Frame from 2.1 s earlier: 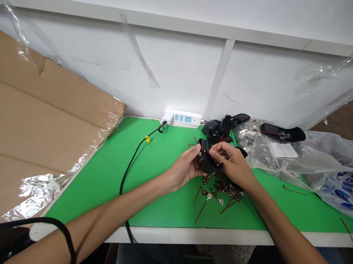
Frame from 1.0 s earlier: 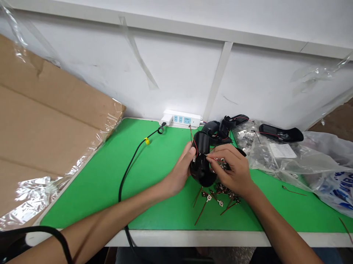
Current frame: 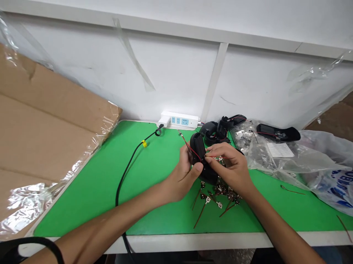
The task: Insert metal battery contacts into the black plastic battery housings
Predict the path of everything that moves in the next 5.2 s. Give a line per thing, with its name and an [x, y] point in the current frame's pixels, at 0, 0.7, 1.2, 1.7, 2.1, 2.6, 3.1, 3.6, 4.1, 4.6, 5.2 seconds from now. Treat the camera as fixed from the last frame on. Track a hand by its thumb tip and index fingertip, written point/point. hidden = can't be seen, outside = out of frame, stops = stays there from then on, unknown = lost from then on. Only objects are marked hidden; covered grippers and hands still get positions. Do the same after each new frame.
black plastic battery housing: [202, 158] [207, 163] [201, 144] [197, 163] [202, 174] [202, 175] [200, 176] [200, 175] [196, 158] [206, 162] [205, 165]
metal contact with red wire: [206, 156] [210, 153] [207, 155] [204, 160] [205, 175] [205, 178] [204, 178] [205, 177] hidden hidden hidden
left hand: [201, 165]/[198, 141] [204, 171]/[211, 153] [205, 159]/[200, 135] [202, 160]/[198, 147] [207, 176]/[205, 149] [205, 178]/[205, 152] [203, 181]/[205, 159] [203, 179]/[204, 159] [202, 172]/[198, 149] [211, 177]/[211, 146] [210, 174]/[210, 153]
right hand: [209, 158]/[208, 158] [210, 155]/[209, 157] [208, 154]/[208, 152] [211, 157]/[207, 145] [205, 174]/[200, 148] [205, 178]/[199, 155] [204, 179]/[199, 162] [205, 178]/[200, 163] [205, 169]/[209, 155] [207, 157]/[208, 160] [206, 158]/[211, 164]

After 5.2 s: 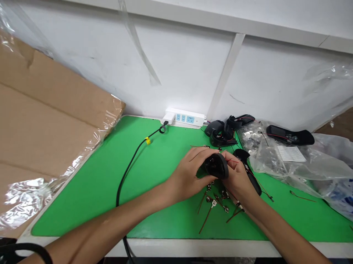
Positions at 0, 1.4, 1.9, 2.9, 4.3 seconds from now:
black plastic battery housing: [214, 166] [214, 167] [197, 149] [230, 182] [202, 137]
left hand: [219, 176]/[220, 154] [215, 175]/[219, 152] [198, 139]/[196, 132] [215, 160]/[218, 170] [207, 147]/[197, 152]
right hand: [215, 160]/[219, 166] [219, 157]/[213, 154] [221, 148]/[207, 154] [236, 162]/[238, 154] [221, 193]/[223, 194]

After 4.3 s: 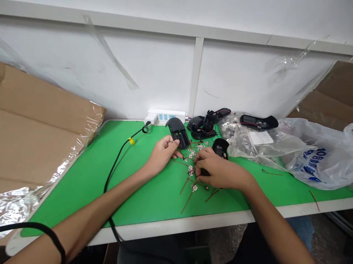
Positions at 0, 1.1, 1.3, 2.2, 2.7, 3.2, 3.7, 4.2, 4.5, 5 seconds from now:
black plastic battery housing: [178, 133] [184, 134] [184, 135] [183, 136] [185, 134] [185, 133] [175, 131] [177, 131] [183, 134] [190, 136]
small metal spring contact plate: hidden [191, 151] [188, 155] [199, 145] [188, 152] [187, 151] hidden hidden hidden hidden
left hand: [183, 141]/[176, 146] [187, 146]/[183, 151] [186, 146]/[183, 151] [183, 144]/[180, 151] [185, 147]/[183, 152] [187, 150]/[184, 151] [182, 141]/[176, 142] [182, 142]/[176, 144] [185, 150]/[180, 149] [188, 158]/[186, 155]
right hand: [199, 180]/[200, 180] [193, 153]/[192, 153] [191, 157]/[189, 157] [201, 143]/[201, 146] [193, 156]/[186, 155] [192, 157]/[184, 156] [173, 223]/[172, 204] [187, 164]/[183, 158] [195, 158]/[192, 153] [196, 160]/[198, 158]

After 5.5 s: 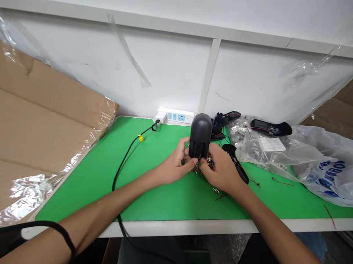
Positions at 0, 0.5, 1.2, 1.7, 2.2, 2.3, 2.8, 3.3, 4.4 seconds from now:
black plastic battery housing: [200, 136] [199, 138] [197, 139] [198, 121] [185, 178] [186, 184] [188, 188] [191, 191] [204, 159]
left hand: [198, 160]/[196, 141] [198, 160]/[196, 143] [199, 162]/[196, 149] [187, 137]/[185, 124] [200, 150]/[199, 152] [203, 154]/[200, 156] [202, 156]/[197, 161] [201, 153]/[194, 160] [197, 176]/[204, 165]
right hand: [203, 161]/[203, 158] [201, 163]/[201, 158] [200, 163]/[197, 159] [215, 142]/[214, 145] [203, 159]/[204, 167] [201, 163]/[201, 169] [200, 164]/[205, 173] [195, 159]/[202, 171] [213, 144]/[204, 141]

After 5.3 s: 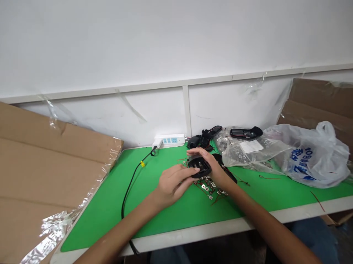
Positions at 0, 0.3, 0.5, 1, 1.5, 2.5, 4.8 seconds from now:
black plastic battery housing: [199, 166] [203, 166] [204, 163] [201, 172] [202, 175] [202, 171] hidden
black plastic battery housing: [226, 168] [226, 168] [226, 168] [226, 168] [226, 168] [226, 168] [219, 165]
left hand: [192, 178]/[200, 172] [205, 172]/[209, 159] [200, 171]/[207, 155] [195, 175]/[202, 160] [193, 175]/[203, 162] [192, 173]/[202, 161] outside/[56, 260]
right hand: [203, 150]/[190, 153] [208, 148]/[195, 157] [207, 148]/[194, 155] [203, 156]/[191, 162] [199, 160]/[192, 166] [208, 153]/[198, 155] [210, 148]/[210, 143]

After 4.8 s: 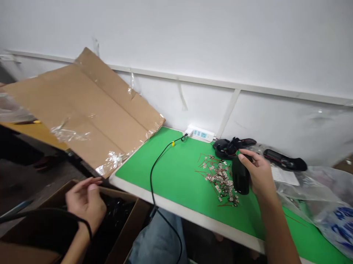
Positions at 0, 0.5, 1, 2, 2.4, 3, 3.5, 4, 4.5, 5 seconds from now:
black plastic battery housing: [241, 174] [221, 154] [205, 142] [206, 148] [204, 148] [208, 156] [207, 156] [207, 156] [208, 157] [210, 155]
left hand: [115, 183]/[112, 175] [213, 156]/[222, 146] [205, 145]/[208, 136] [206, 150]/[208, 144] [203, 147]/[202, 141] [210, 154]/[210, 151] stops
right hand: [240, 155]/[240, 151] [222, 139]/[218, 143] [223, 155]/[221, 157] [223, 156]/[220, 156] [222, 155]/[217, 154] [214, 152]/[214, 152] [211, 155]/[212, 154] stops

